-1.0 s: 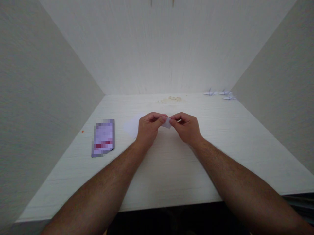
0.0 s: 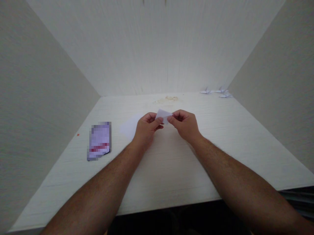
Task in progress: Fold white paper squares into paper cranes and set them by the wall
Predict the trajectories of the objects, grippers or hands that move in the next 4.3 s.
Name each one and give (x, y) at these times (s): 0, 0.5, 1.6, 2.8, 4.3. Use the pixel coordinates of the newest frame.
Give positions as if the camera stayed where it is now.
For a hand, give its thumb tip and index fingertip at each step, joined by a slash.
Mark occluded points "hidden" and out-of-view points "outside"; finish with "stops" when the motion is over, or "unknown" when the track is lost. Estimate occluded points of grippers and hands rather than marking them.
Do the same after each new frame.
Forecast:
folded white paper square: (164, 116) (163, 118) (165, 124) (162, 123) (162, 126)

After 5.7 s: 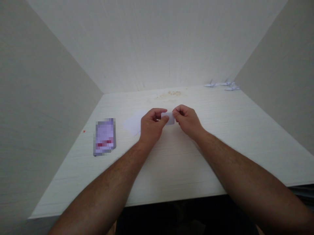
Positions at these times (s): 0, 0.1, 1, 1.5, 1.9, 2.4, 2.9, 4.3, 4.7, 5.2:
left hand: (170, 117)/(167, 111) (171, 118)/(167, 112) (172, 116)/(171, 119) (174, 122)/(172, 120) (173, 117)/(169, 118) (171, 114)/(165, 118) (172, 116)/(168, 119) (168, 114)/(165, 118) (171, 116)/(166, 119) (168, 113)/(165, 120)
right hand: (172, 112)/(174, 116) (171, 112)/(173, 117) (172, 113)/(175, 116) (174, 111)/(178, 115) (173, 114)/(176, 117) (171, 115)/(175, 118) (176, 111)/(180, 114) (172, 114)/(178, 114) stops

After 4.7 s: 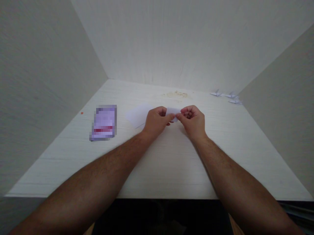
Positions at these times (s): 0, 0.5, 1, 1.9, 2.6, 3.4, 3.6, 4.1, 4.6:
left hand: (176, 115)/(171, 118) (174, 112)/(169, 118) (175, 110)/(169, 118) (175, 111)/(169, 118) (175, 112)/(172, 117) (172, 113)/(171, 117) (172, 113)/(171, 117) (170, 114)/(168, 117) (169, 113)/(169, 116)

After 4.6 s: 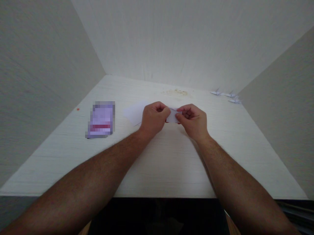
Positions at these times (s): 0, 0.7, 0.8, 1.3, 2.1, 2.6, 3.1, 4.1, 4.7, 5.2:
left hand: (169, 111)/(169, 114) (169, 110)/(168, 113) (169, 110)/(168, 113) (174, 112)/(172, 114) (171, 110)/(170, 113) (170, 110)/(167, 113) (173, 108)/(171, 111) (172, 109)/(171, 113) (175, 110)/(172, 113) (175, 108)/(171, 112)
right hand: (176, 115)/(177, 113) (178, 118)/(175, 118) (178, 118)/(175, 118) (177, 112)/(177, 112) (177, 115)/(173, 113) (177, 115)/(174, 115) (178, 112)/(179, 114) (175, 115)/(179, 118) stops

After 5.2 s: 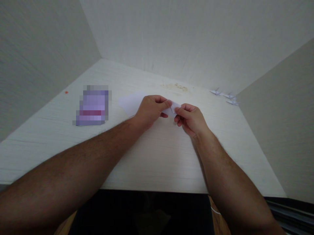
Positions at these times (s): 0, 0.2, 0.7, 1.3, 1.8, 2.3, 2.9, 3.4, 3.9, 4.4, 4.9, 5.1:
right hand: (174, 108)/(179, 113) (173, 108)/(178, 114) (173, 108)/(178, 113) (174, 108)/(178, 112) (177, 109)/(178, 106) (179, 110)/(177, 112) (178, 111)/(175, 111) (176, 108)/(179, 106) (174, 109)/(178, 112) stops

